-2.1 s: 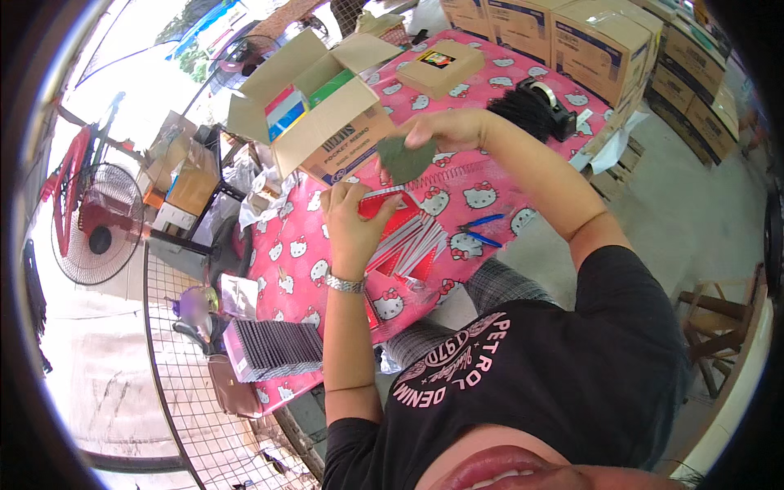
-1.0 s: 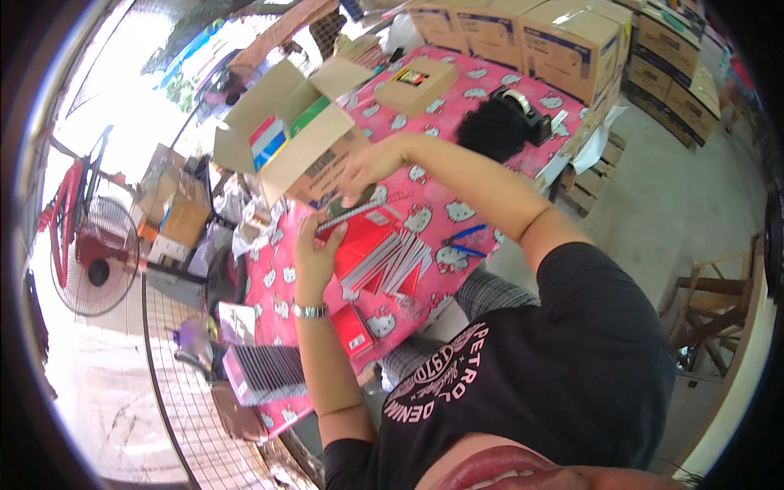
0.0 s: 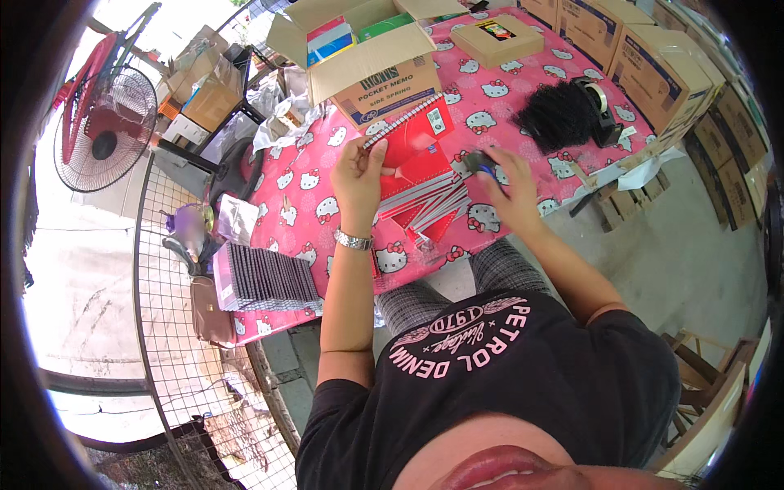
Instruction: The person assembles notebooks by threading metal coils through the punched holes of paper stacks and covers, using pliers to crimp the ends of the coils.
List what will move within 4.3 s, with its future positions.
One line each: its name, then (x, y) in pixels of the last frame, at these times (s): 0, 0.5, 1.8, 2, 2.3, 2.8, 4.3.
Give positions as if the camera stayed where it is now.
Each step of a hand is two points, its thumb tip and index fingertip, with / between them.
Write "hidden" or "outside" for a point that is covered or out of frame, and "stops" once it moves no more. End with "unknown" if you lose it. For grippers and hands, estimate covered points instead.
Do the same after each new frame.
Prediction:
blue-handled pliers: (489, 173) (397, 181) (496, 210) stops
red pocket notebook: (412, 131) (383, 128) (354, 256) (368, 255) stops
red pocket notebook: (419, 169) (419, 169) (419, 169) (419, 169) (419, 169) (424, 158) (432, 154)
black spiral coil: (399, 120) (382, 120) (371, 253) (377, 246) hidden hidden hidden
black spiral coil: hidden hidden hidden hidden hidden (538, 115) (454, 140)
left hand: (382, 143)/(377, 136) (362, 167)/(356, 153) (343, 282)/(336, 279) (351, 239)/(341, 231) (423, 193)/(429, 174) (400, 166)/(407, 152) (427, 150)/(419, 132)
right hand: (481, 181)/(485, 154) (398, 193)/(393, 173) (532, 132)/(536, 125) (537, 135)/(539, 129) (535, 122)/(530, 115) (536, 112)/(528, 102) (451, 146)/(433, 126)

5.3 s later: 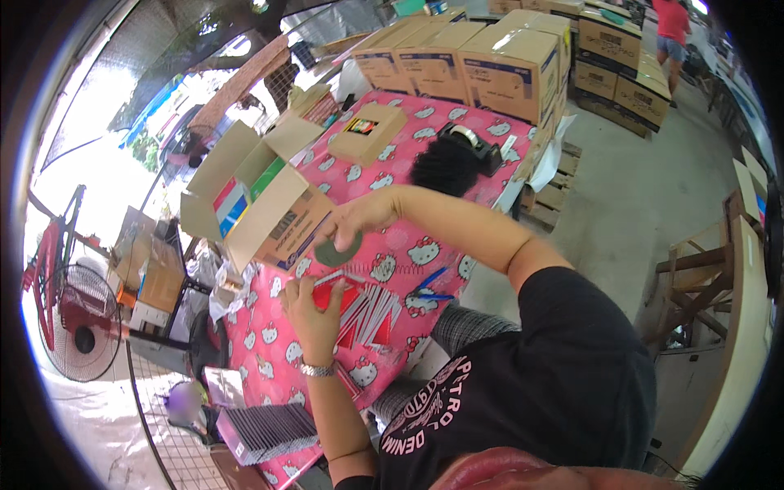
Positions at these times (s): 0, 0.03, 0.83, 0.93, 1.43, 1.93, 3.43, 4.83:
dark green rubber pad: (336, 250) (335, 246) (319, 248) (320, 267) (310, 260) (299, 257) hidden (383, 260)
blue-handled pliers: (425, 289) (425, 289) (425, 289) (425, 289) (425, 289) (425, 289) (308, 311) (420, 290)
red pocket notebook: (333, 294) (331, 296) (338, 282) (329, 291) (332, 280) (331, 282) (316, 271) (340, 387)
black spiral coil: (374, 269) (360, 273) (351, 260) (333, 273) (322, 267) (326, 267) (312, 260) (349, 376)
left hand: (341, 286)/(318, 280) (340, 286)/(318, 281) (324, 290)/(308, 283) (317, 293)/(304, 286) (311, 285)/(299, 280) (310, 288)/(298, 287) (302, 292)/(298, 285) (332, 366)/(323, 352)
right hand: (342, 258)/(323, 268) (340, 253)/(318, 265) (318, 264)/(303, 266) (307, 261)/(295, 264) (300, 249)/(288, 259) (297, 262)/(289, 269) (331, 309)/(312, 281) (426, 212)/(424, 203)

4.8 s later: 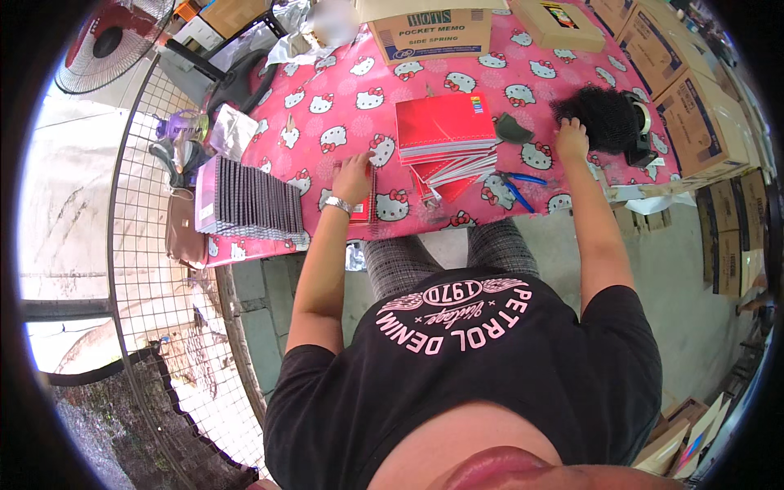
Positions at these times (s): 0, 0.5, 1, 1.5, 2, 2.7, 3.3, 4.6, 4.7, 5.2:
dark green rubber pad: (512, 129) (512, 129) (512, 129) (512, 129) (512, 129) (512, 129) (512, 129) (498, 74) (495, 66) (465, 71)
red pocket notebook: (359, 200) (403, 200) stops
red pocket notebook: (442, 121) (442, 121) (469, 110) (454, 118) (471, 120) (473, 119) (478, 125) (472, 117) (466, 116) (448, 114)
black spiral coil: hidden (572, 99) (524, 101) (522, 110) (511, 95) (507, 108) (513, 116) (503, 105) (495, 98) (446, 89)
left hand: (366, 174)/(369, 155) (433, 135)/(434, 113) (448, 118)/(458, 107) (456, 147)/(462, 136) (466, 98)/(460, 84) (471, 109)/(470, 90) (484, 109)/(481, 95) (466, 107)/(451, 81) (459, 107)/(446, 80) (421, 98)/(414, 81)
right hand: (562, 130)/(568, 123) (564, 98)/(565, 88) (515, 109)/(505, 89) (510, 115)/(504, 96) (505, 102)/(502, 83) (503, 119)/(498, 95) (524, 79)/(516, 76) (508, 80)/(491, 64) (509, 79)/(491, 65) (479, 72)/(473, 66)

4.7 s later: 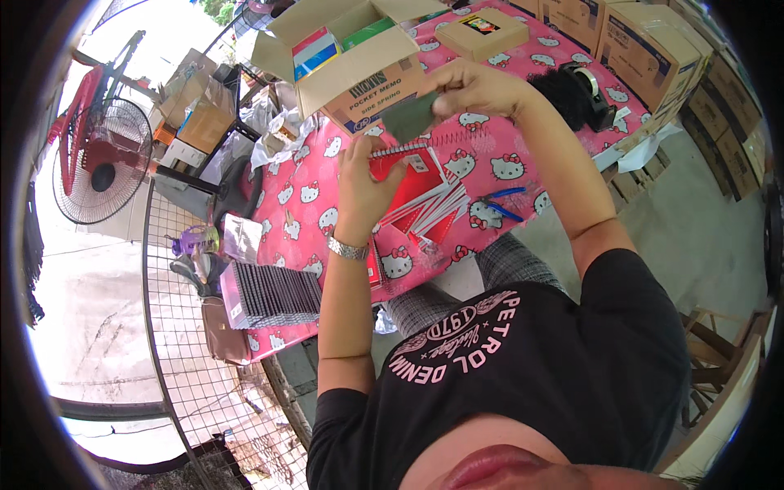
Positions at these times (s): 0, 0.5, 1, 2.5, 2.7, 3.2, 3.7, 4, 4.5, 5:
dark green rubber pad: (410, 118) (394, 131) (487, 147) stops
blue-handled pliers: (497, 201) (497, 201) (497, 201) (407, 162) (491, 162) (499, 198) stops
red pocket notebook: (405, 170) (393, 174) (391, 153) (309, 204) (347, 255) (374, 256) stops
red pocket notebook: hidden (396, 197) (396, 197) (396, 197) (396, 197) (406, 175) (384, 152) (428, 151) (413, 155) (416, 169)
black spiral coil: (428, 142) (391, 150) (386, 134) (305, 196) (330, 256) hidden hidden hidden hidden hidden
black spiral coil: hidden hidden hidden hidden hidden hidden hidden (522, 119) (479, 100) (429, 147)
left hand: (405, 162)/(385, 145) (374, 167)/(364, 155) (368, 162)/(366, 161) (303, 230)/(296, 225) (329, 272)/(326, 275) (344, 208)/(344, 211) (358, 147)/(354, 130) (403, 168)/(396, 155) (417, 158)/(395, 165) (417, 161)/(399, 160)
right hand: (430, 121)/(413, 115) (410, 124)/(405, 120) (495, 208)/(493, 186) (414, 174)/(407, 147) (482, 175)/(483, 158) (428, 162)/(454, 155) (421, 177)/(422, 155) (520, 122)/(525, 121) (475, 110)/(466, 94) (422, 155)/(410, 145)

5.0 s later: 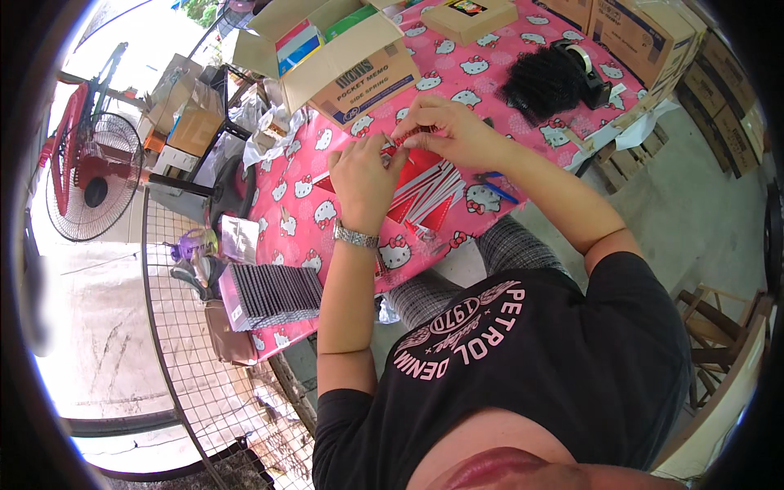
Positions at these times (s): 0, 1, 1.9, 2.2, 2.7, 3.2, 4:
dark green rubber pad: (488, 124) (417, 103) (397, 96) (392, 114) (474, 130) (475, 138) (475, 138)
blue-handled pliers: (494, 185) (494, 185) (494, 185) (494, 185) (494, 185) (490, 148) (381, 194)
red pocket notebook: (394, 162) (387, 163) (400, 150) (403, 147) (399, 129) (390, 139) (355, 139)
black spiral coil: (416, 135) (425, 144) (418, 123) (408, 127) (387, 117) (380, 120) (355, 132)
left hand: (406, 150)/(387, 150) (397, 158)/(372, 147) (382, 149)/(363, 141) (380, 147)/(367, 139) (360, 139)/(358, 138) (356, 152)/(354, 150) (333, 180)/(325, 168)
right hand: (409, 143)/(397, 134) (433, 112)/(426, 105) (401, 93)/(370, 107) (392, 113)/(371, 115) (465, 137)/(469, 119) (481, 166)/(486, 137) (375, 193)/(367, 187)

